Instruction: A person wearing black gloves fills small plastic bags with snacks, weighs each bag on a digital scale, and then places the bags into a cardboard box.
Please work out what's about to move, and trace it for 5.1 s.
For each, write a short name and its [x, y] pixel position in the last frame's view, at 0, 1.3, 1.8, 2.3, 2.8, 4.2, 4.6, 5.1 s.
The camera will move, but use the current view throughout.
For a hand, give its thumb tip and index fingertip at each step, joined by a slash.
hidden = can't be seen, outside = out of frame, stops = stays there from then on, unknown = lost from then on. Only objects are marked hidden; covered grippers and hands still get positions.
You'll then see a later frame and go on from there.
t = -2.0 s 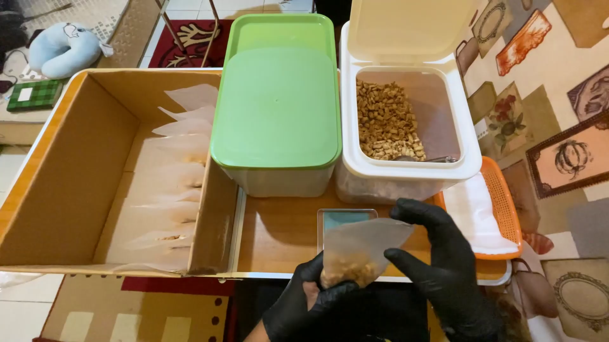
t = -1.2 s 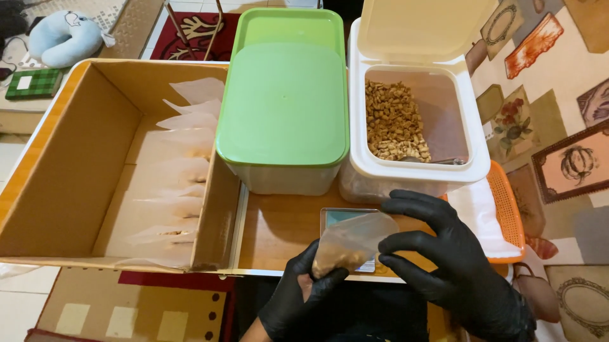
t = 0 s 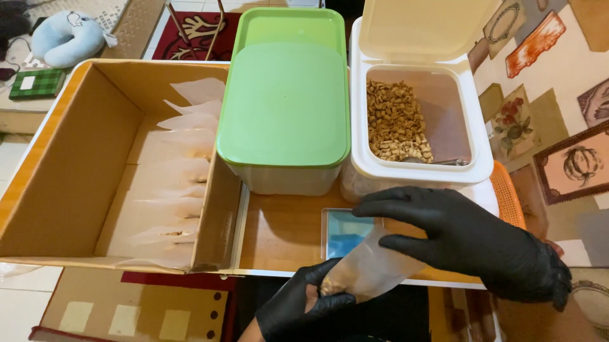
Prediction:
small translucent plastic bag of snacks: [369, 266] [347, 265] [350, 256] [371, 257] [374, 252] [355, 246] [353, 253] [361, 264]
left hand: [357, 287]/[364, 257] [332, 297]/[345, 272] [344, 285]/[356, 255] [345, 253]/[353, 244] [338, 242]/[344, 234] [361, 280]/[363, 244] [352, 288]/[356, 249] [360, 297]/[366, 265]
right hand: [383, 242]/[357, 209] [401, 269]/[371, 249] [382, 255]/[371, 212] [399, 248]/[385, 242] [409, 243]/[405, 233] [392, 213]/[387, 210] [374, 210]/[374, 181] [347, 204]/[371, 208]

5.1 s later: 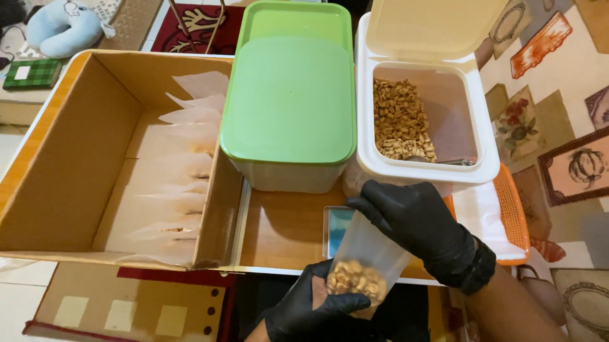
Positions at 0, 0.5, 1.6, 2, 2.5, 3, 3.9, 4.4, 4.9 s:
small translucent plastic bag of snacks: [367, 264] [373, 270] [362, 262] [359, 261] [369, 277] [353, 256] [302, 234] [157, 159] [86, 172]
left hand: [366, 296]/[371, 265] [368, 305]/[377, 283] [366, 299]/[370, 272] [364, 299]/[369, 272] [362, 298]/[367, 271] [353, 298]/[360, 268] [224, 250]/[229, 224] outside outside
right hand: [354, 202]/[378, 207] [362, 196]/[375, 202] [409, 226]/[394, 220] [402, 223]/[391, 220] [340, 221]/[372, 224] [386, 224]/[373, 187] [297, 237]/[288, 226] unknown

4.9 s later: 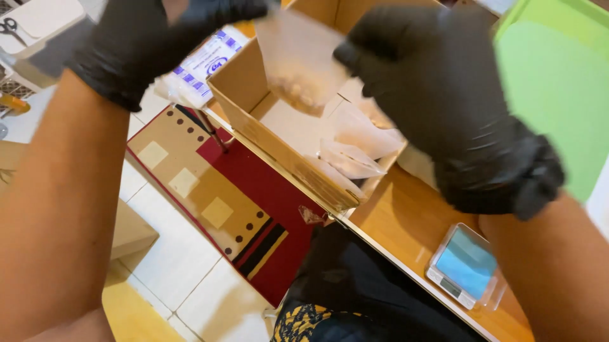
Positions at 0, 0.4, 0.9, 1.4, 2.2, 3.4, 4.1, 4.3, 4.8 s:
small translucent plastic bag of snacks: [303, 63] [284, 130] [284, 139] [288, 136] stops
empty translucent plastic bag: hidden hidden hidden hidden hidden outside outside outside [522, 285]
left hand: [263, 25]/[246, 12] [255, 110]/[262, 104] [248, 120]/[257, 112] [257, 126]/[262, 101] outside/[581, 341] outside outside [578, 298]/[585, 299] [498, 247]/[498, 247]
right hand: [342, 48]/[349, 62] [303, 137]/[319, 142] [303, 153]/[318, 153] [305, 154]/[321, 151] outside/[606, 334] outside outside outside outside/[593, 308]

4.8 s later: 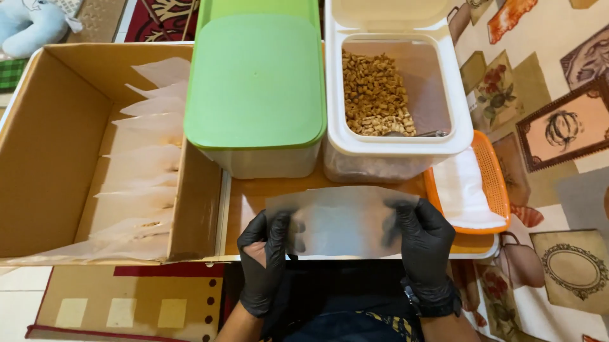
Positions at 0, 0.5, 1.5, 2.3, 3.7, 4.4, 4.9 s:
empty translucent plastic bag: [341, 221] [335, 220] [344, 227] [341, 227] [356, 234] [351, 238] [361, 252]
left hand: [286, 215]/[296, 211] [286, 214]/[293, 214] [293, 211]/[295, 206] [284, 206]/[290, 207] [335, 223]/[343, 214] [345, 234]/[349, 223] [350, 242]/[358, 232]
right hand: [402, 201]/[389, 202] [392, 200]/[383, 198] [401, 201]/[394, 210] [405, 201]/[396, 209] [360, 239]/[361, 205] [364, 233]/[357, 211] [370, 245]/[351, 214]

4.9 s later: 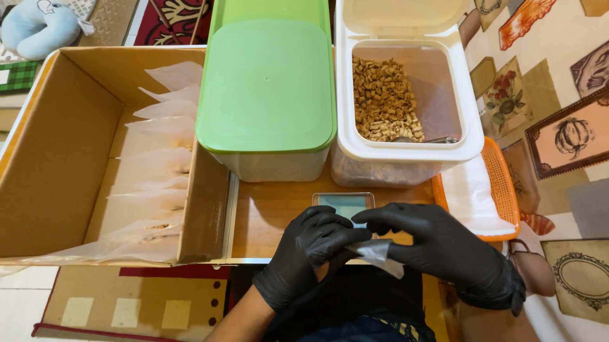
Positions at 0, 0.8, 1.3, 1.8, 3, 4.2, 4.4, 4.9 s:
empty translucent plastic bag: [371, 255] [361, 261] [363, 212] [352, 211] [344, 210] [349, 240] [350, 221] [354, 216]
left hand: [361, 244]/[369, 233] [361, 239]/[364, 230] [335, 229]/[343, 218] [352, 238]/[355, 208] [332, 226]/[331, 224] [320, 229]/[324, 243] [321, 224]/[322, 210] [339, 220]/[340, 217]
right hand: [379, 247]/[360, 216] [364, 250]/[356, 226] [390, 215]/[384, 196] [374, 227]/[372, 211] [366, 223]/[373, 220] [378, 239]/[380, 250] [380, 217]/[389, 240] [380, 226]/[385, 199]

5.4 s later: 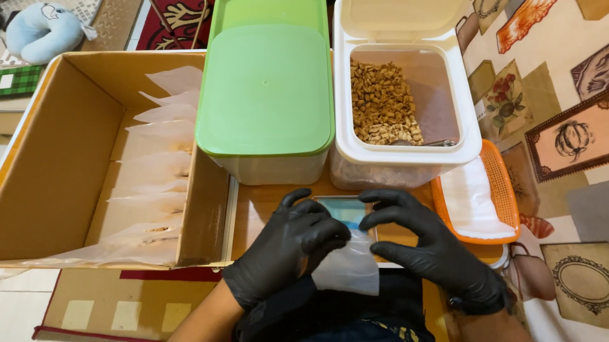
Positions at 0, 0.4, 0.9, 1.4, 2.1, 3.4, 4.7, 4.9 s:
empty translucent plastic bag: [348, 264] [345, 265] [349, 209] [344, 199] [340, 221] [341, 216] [344, 213] [345, 214]
left hand: [337, 236]/[343, 237] [327, 248]/[335, 243] [323, 234]/[336, 224] [317, 226]/[308, 216] [318, 239]/[321, 238] [314, 234]/[315, 220] [311, 235]/[314, 238] [313, 233]/[315, 239]
right hand: [370, 247]/[363, 227] [373, 250]/[373, 252] [370, 236]/[367, 219] [377, 234]/[364, 220] [351, 246]/[357, 227] [364, 232]/[364, 222] [370, 231]/[376, 243] [371, 231]/[378, 246]

